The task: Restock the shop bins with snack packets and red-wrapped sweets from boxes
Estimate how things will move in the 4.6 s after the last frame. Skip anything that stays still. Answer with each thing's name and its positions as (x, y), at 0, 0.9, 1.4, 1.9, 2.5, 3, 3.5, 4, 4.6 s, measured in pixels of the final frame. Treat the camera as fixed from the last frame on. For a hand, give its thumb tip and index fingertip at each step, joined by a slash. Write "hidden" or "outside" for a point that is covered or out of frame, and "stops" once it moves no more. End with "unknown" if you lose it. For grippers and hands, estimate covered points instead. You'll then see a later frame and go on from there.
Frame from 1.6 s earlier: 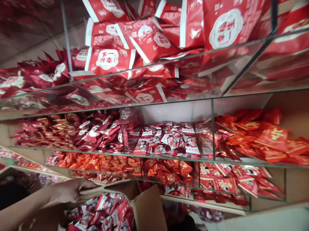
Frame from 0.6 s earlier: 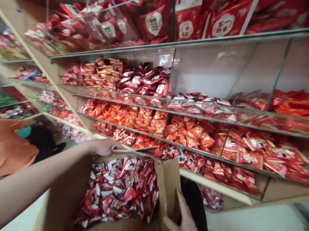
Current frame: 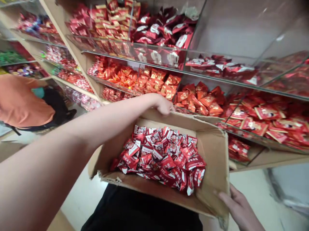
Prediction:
open cardboard box of sweets: (162, 164) (171, 133) (176, 96) stops
red and white sweet packet: hidden hidden hidden hidden hidden hidden (211, 39) (229, 20) (236, 5)
left hand: (161, 115)/(171, 118) (158, 100)/(163, 98) (208, 31)/(214, 37) (199, 58)/(204, 60) (213, 38)/(203, 51) (211, 48)/(207, 55) (224, 42)/(218, 37) (232, 5)/(224, 13) (226, 13)/(226, 5)
right hand: (214, 185)/(209, 175) (208, 170)/(204, 162) (243, 15)/(233, 24) (223, 51)/(217, 54) (227, 36)/(226, 44) (189, 50)/(195, 58) (211, 40)/(208, 45) (239, 20)/(232, 16) outside

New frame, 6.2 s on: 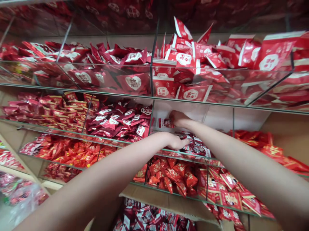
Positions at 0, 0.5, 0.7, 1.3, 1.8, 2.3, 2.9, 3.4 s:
red and white sweet packet: (165, 123) (160, 131) (160, 132) hidden hidden hidden hidden hidden
red and white sweet packet: hidden hidden hidden hidden hidden (170, 122) (162, 128) (161, 137)
right hand: (173, 123)/(169, 117) (169, 127)/(166, 128) (166, 132)/(163, 133) (177, 140)/(173, 141) (177, 141)/(172, 140) (170, 123)/(168, 118) (165, 124)/(167, 122) (165, 137)/(164, 138)

